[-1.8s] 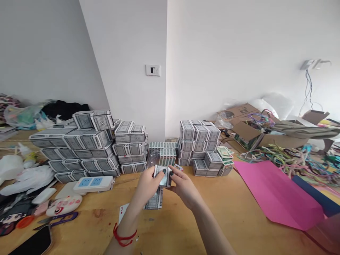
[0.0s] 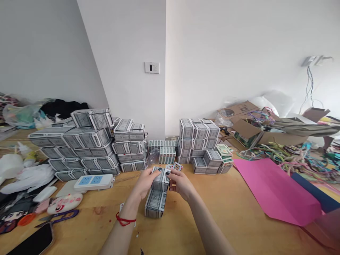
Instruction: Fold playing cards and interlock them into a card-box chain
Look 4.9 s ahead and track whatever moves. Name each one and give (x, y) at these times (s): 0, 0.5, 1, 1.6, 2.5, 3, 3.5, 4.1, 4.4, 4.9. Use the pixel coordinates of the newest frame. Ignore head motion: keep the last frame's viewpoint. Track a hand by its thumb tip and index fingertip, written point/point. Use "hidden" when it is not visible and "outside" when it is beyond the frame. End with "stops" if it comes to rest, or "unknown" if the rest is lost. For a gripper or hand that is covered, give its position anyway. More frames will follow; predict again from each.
L-shaped playing-card box: (158, 192) (158, 192) (157, 192) (158, 192) (160, 193) (155, 185) (160, 180) (165, 174) (167, 175) (168, 177)
left hand: (162, 171)/(163, 174) (162, 172)/(162, 174) (161, 172)/(162, 174) (162, 171)/(163, 173) (164, 172)/(165, 175) (151, 164)/(153, 166) (144, 160)/(146, 160) (155, 173)/(153, 154) (158, 177)/(158, 162) (158, 172)/(158, 168)
right hand: (167, 175)/(164, 172) (166, 174)/(164, 172) (166, 174)/(164, 172) (165, 173)/(162, 170) (171, 172)/(167, 168) (172, 170)/(170, 170) (172, 170)/(168, 164) (177, 171)/(180, 155) (177, 177)/(175, 165) (176, 173)/(176, 172)

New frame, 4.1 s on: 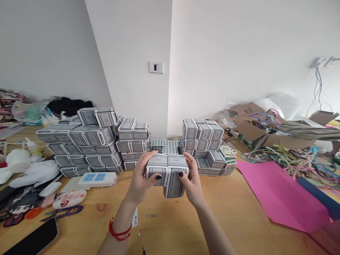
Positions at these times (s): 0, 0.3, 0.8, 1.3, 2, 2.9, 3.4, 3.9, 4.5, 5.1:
L-shaped playing-card box: (169, 174) (171, 175) (172, 177) (172, 177) (174, 180) (171, 179) (185, 161) (182, 161) (181, 161) (172, 158)
left hand: (159, 173)/(157, 153) (162, 176)/(162, 162) (162, 171)/(162, 167) (168, 179)/(164, 167) (160, 166)/(162, 154) (150, 160)/(153, 147) (177, 178)/(175, 159) (169, 174)/(174, 165) (168, 173)/(172, 163) (166, 170)/(154, 153)
right hand: (181, 171)/(184, 155) (181, 177)/(179, 165) (181, 173)/(180, 172) (178, 180)/(178, 168) (184, 172)/(179, 165) (190, 164)/(179, 158) (194, 162)/(195, 152) (182, 167)/(189, 156) (184, 166)/(187, 156) (182, 164)/(184, 160)

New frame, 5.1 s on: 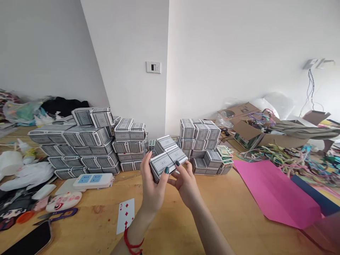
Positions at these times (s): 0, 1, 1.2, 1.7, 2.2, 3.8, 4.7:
L-shaped playing-card box: (168, 158) (167, 167) (167, 168) (166, 172) (164, 177) (170, 175) (168, 178)
left hand: (163, 170)/(150, 154) (163, 166)/(163, 158) (164, 167)/(164, 160) (162, 165)/(159, 154) (153, 160)/(157, 153) (174, 187)/(171, 165) (158, 169)/(155, 155)
right hand: (179, 164)/(181, 160) (176, 169)/(180, 159) (177, 168)/(179, 160) (181, 164)/(179, 164) (174, 169)/(171, 163) (180, 185)/(180, 163) (190, 164)/(187, 158)

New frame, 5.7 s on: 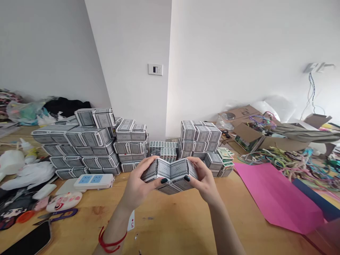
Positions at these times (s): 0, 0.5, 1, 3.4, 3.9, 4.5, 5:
L-shaped playing-card box: (171, 176) (166, 178) (167, 180) (178, 193) (180, 199) (173, 213) (173, 216)
left hand: (164, 177)/(159, 157) (151, 163)/(154, 153) (151, 160)/(156, 156) unknown
right hand: (187, 176)/(186, 161) (184, 172)/(181, 161) (179, 169)/(175, 168) (153, 195)/(154, 181) (163, 184)/(159, 179) (182, 190)/(179, 187) (177, 189)/(171, 191)

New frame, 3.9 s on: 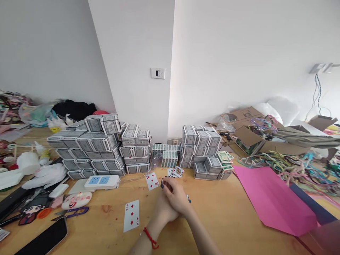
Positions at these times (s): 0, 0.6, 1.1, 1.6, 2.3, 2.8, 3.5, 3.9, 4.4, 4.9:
L-shaped playing-card box: (181, 200) (175, 214) (174, 216) (174, 219) (173, 219) (173, 213) (172, 203) (173, 203) (174, 211) (172, 213)
left hand: (181, 193)/(181, 186) (175, 195)/(174, 190) (172, 186)/(173, 191) (171, 185)/(174, 188) (162, 192)/(170, 198) (158, 184)/(168, 195) (156, 209)/(155, 192) (165, 212)/(161, 194) (155, 200)/(158, 189) unknown
right hand: (165, 187)/(161, 182) (183, 192)/(180, 188) (179, 191)/(172, 193) (182, 193)/(178, 188) (191, 195)/(181, 202) (192, 199)/(183, 194) (195, 202)/(194, 195) (178, 212)/(186, 195) (192, 202)/(191, 189) (188, 200)/(187, 188)

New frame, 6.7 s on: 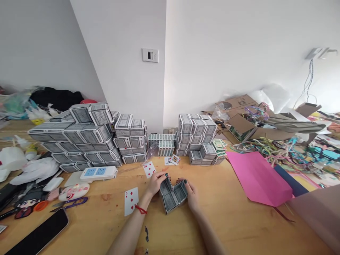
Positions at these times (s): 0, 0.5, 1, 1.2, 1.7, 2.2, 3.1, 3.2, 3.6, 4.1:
L-shaped playing-card box: (173, 194) (175, 197) (174, 198) (172, 197) (158, 222) (155, 208) stops
three of diamonds card: (131, 201) (131, 201) (131, 201) (131, 201) (132, 200) (132, 191) (169, 169) (167, 170) (166, 167) (166, 160)
five of diamonds card: (149, 169) (149, 169) (149, 169) (149, 169) (149, 169) (149, 169) (150, 169) (149, 169) (152, 175) (151, 172)
left hand: (168, 175)/(172, 178) (171, 191)/(173, 185) (173, 187)/(175, 186) (162, 184)/(165, 178) (128, 211)/(127, 192) (132, 193)/(129, 183) (152, 174)/(148, 165) (153, 175)/(148, 165) (157, 176)/(148, 170) (154, 179)/(146, 166)
right hand: (186, 182)/(179, 181) (184, 180)/(177, 178) (183, 180)/(177, 178) (185, 182)/(179, 179) (176, 197)/(170, 195) (179, 186)/(174, 186) (169, 172)/(168, 175) (167, 173)/(166, 175) (166, 169)/(166, 172) (166, 165)/(166, 168)

